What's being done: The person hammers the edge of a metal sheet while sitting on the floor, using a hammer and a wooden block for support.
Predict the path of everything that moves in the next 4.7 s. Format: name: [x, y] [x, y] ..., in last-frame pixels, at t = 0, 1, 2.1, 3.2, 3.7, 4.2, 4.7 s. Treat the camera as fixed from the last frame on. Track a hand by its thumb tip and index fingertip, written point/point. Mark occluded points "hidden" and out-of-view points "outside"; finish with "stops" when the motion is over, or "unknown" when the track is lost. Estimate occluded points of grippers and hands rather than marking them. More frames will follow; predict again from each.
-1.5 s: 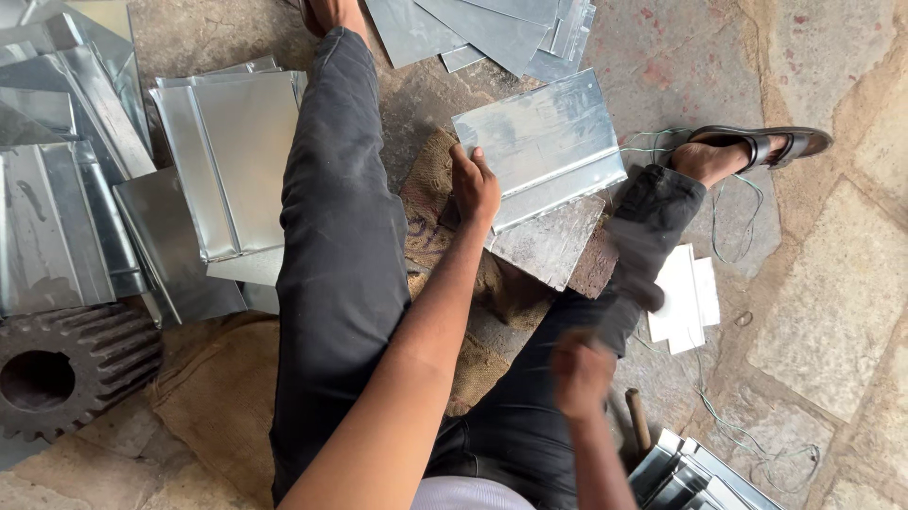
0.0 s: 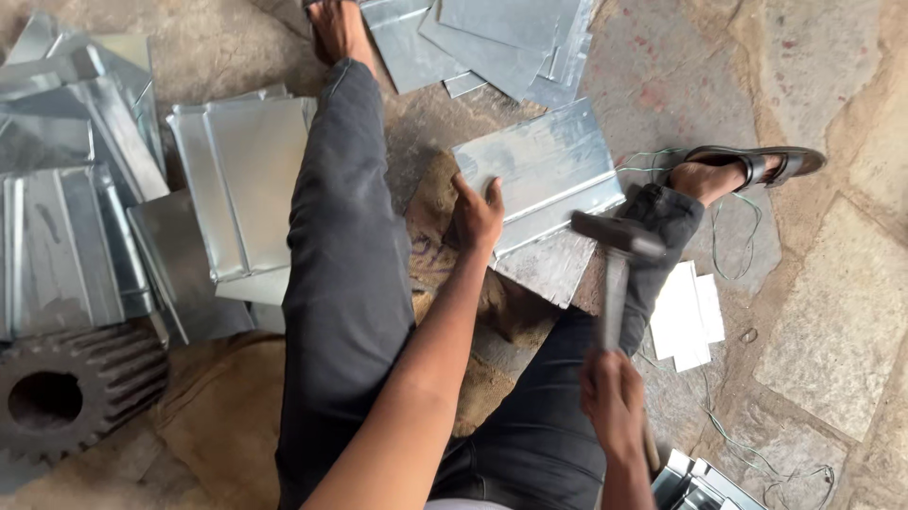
metal hammer: [614, 300] [579, 279] [594, 272] [599, 275] [826, 332] [893, 368] [786, 282]
left hand: [497, 176]/[464, 170] [498, 177]/[462, 168] [500, 176]/[468, 168] [488, 179]/[462, 174] [485, 180]/[455, 171] [482, 184]/[454, 172] [477, 190]/[446, 176]
right hand: [608, 351]/[589, 367] [577, 319]/[589, 289] [591, 311]/[596, 290] [599, 310]/[610, 276] [717, 359]/[739, 328] [778, 362]/[764, 346] [733, 345]/[721, 341]

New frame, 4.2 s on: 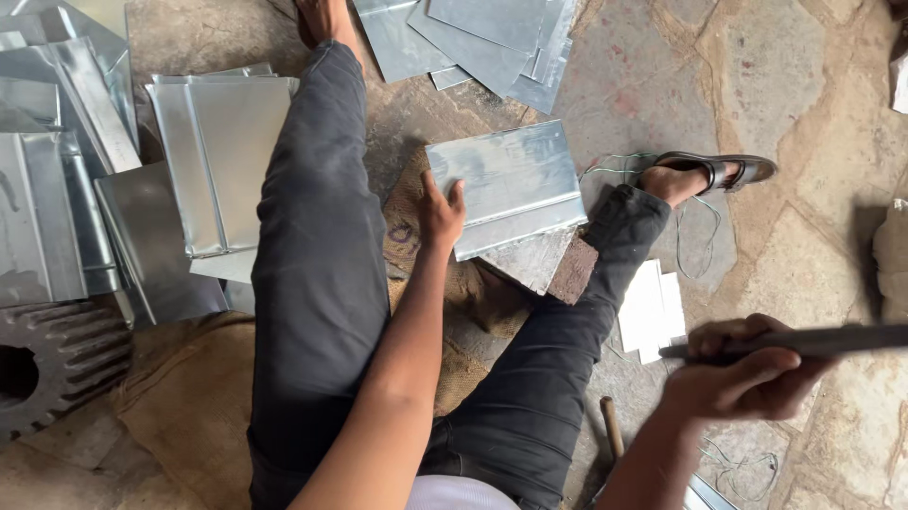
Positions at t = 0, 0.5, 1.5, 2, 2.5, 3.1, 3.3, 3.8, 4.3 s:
ribbed galvanized metal sheet: [506, 186] [504, 182] [497, 186] [504, 178] [520, 189] [515, 183] [522, 179] [521, 182] [511, 210]
metal hammer: [844, 340] [749, 266] [585, 268] [620, 264] [733, 305] [598, 260] [627, 264] [549, 299] [552, 309]
left hand: [462, 179]/[434, 168] [457, 185]/[425, 172] [446, 182]/[418, 169] [440, 183]/[413, 172] [445, 185]/[421, 177] [444, 180]/[416, 168] [451, 174]/[417, 162] [452, 179]/[417, 169] [455, 228]/[407, 220]
right hand: [744, 340]/[730, 326] [703, 327]/[691, 324] [591, 298]/[588, 293] [616, 289]/[617, 281] [676, 325]/[665, 308] [602, 283]/[615, 270] [612, 305]/[621, 287] [546, 328]/[547, 312] [545, 325]/[535, 314]

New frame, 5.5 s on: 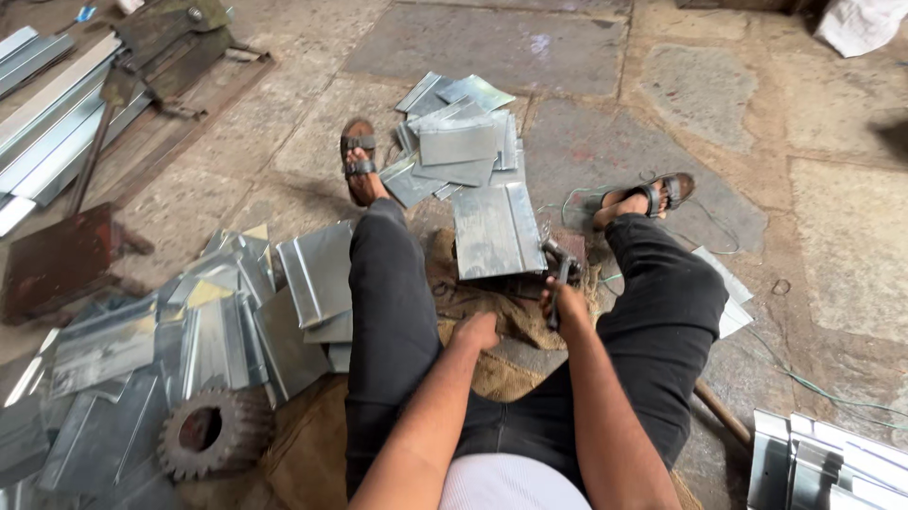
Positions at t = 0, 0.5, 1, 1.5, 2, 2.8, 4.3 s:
ribbed galvanized metal sheet: [498, 231] [498, 231] [498, 231] [484, 226] [479, 229] [495, 208] [475, 215]
metal hammer: [559, 280] [560, 295] [561, 298] [560, 284] [546, 280] [562, 278] [525, 269]
left hand: [493, 337]/[491, 324] [401, 210]/[396, 207] [405, 267]/[391, 266] [442, 259]/[429, 268] [457, 232]/[439, 226] [471, 240]/[478, 238] [480, 217]/[450, 197]
right hand: [549, 281]/[549, 287] [561, 276]/[557, 285] [559, 277]/[557, 283] [559, 273]/[563, 279] [540, 267]/[540, 275] [569, 259]/[559, 267] [516, 281]/[530, 272]

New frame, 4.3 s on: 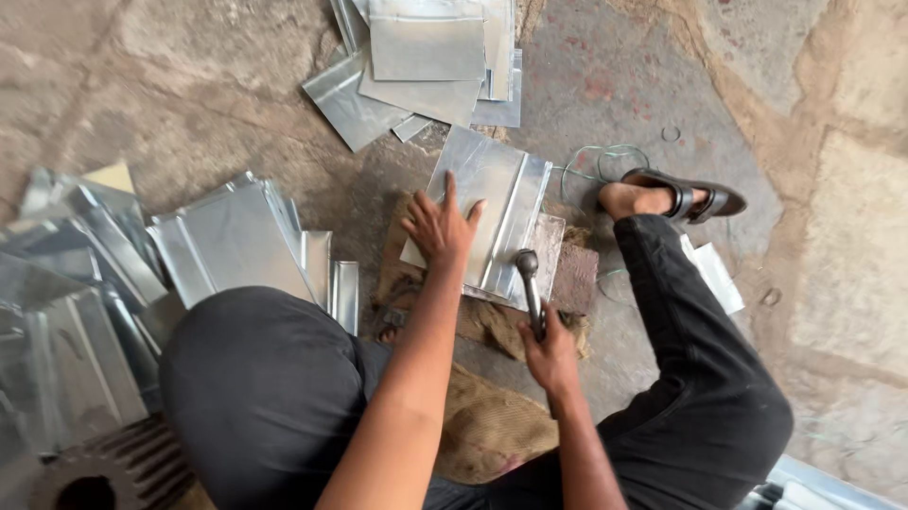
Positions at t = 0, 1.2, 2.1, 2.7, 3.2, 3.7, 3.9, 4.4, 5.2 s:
ribbed galvanized metal sheet: [478, 211] [481, 217] [478, 236] [478, 246] [482, 263] [481, 258] [485, 256] [484, 264] [480, 202]
metal hammer: [535, 309] [568, 299] [567, 282] [581, 277] [592, 264] [578, 253] [596, 264] [576, 280] [557, 319]
left hand: [482, 208]/[445, 171] [500, 225]/[463, 179] [499, 247]/[458, 204] [498, 263]/[456, 219] [498, 268]/[458, 230] [498, 270]/[459, 233] [497, 270]/[458, 232] [497, 266]/[457, 230] [475, 209]/[424, 168]
right hand: [522, 326]/[539, 311] [566, 304]/[554, 325] [569, 284]/[565, 300] [577, 279]/[571, 296] [585, 265]/[577, 283] [583, 256]/[579, 274] [586, 266]/[583, 277] [575, 287]/[575, 300] [543, 325]/[560, 311]

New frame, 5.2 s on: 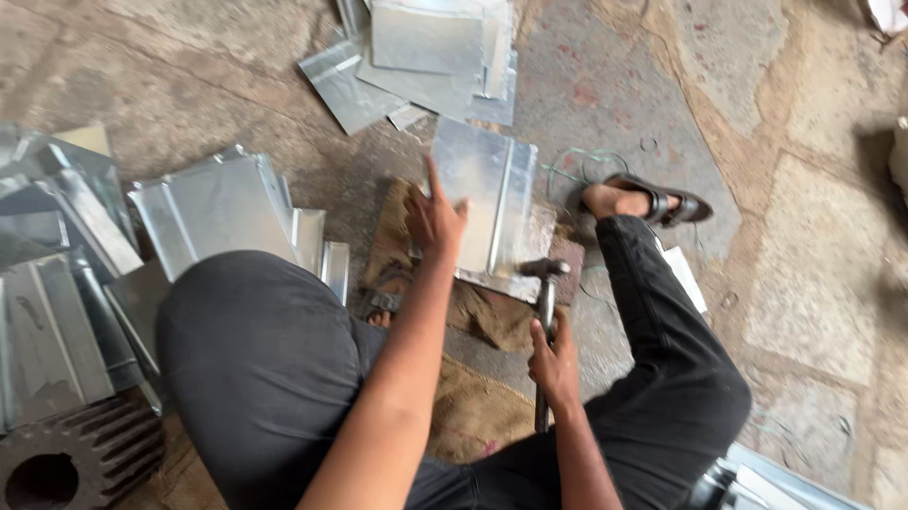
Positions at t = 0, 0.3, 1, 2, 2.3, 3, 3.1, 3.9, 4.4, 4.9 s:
ribbed galvanized metal sheet: [480, 198] [486, 197] [500, 196] [495, 190] [495, 194] [495, 191] [496, 195] [496, 197] [499, 195] [498, 204]
metal hammer: [546, 319] [555, 314] [533, 327] [603, 344] [603, 290] [653, 276] [804, 339] [790, 413] [652, 317] [565, 316]
left hand: [473, 204]/[426, 157] [502, 224]/[460, 177] [487, 211]/[430, 202] [478, 213]/[439, 209] [478, 212]/[441, 212] [474, 210]/[438, 211] [475, 211]/[441, 212] [476, 210]/[441, 209] [475, 211]/[444, 215] [477, 206]/[440, 208]
right hand: [534, 323]/[548, 311] [543, 328]/[562, 307] [531, 331]/[525, 347] [605, 347]/[583, 340] [604, 341]/[586, 346] [643, 322]/[617, 326] [736, 355]/[701, 329] [684, 403]/[667, 368] [642, 374]/[613, 367] [567, 350]/[556, 359]

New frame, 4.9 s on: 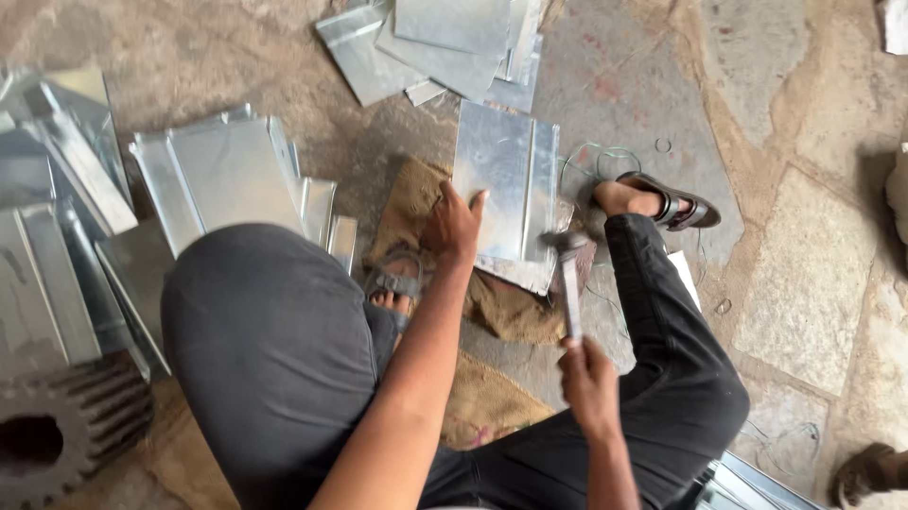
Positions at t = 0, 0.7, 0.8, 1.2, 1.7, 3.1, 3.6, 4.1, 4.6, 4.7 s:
metal hammer: [572, 300] [614, 277] [705, 272] [546, 287] [772, 351] [559, 290] [772, 334] [798, 300] [658, 246] [712, 248]
right hand: [573, 335]/[560, 342] [611, 326]/[595, 330] [683, 343]/[650, 330] [567, 320]/[552, 332] [669, 351]/[642, 324] [564, 323]/[551, 334] [672, 325]/[648, 312] [714, 335]/[676, 319] [641, 297]/[619, 302] [659, 304]/[632, 302]

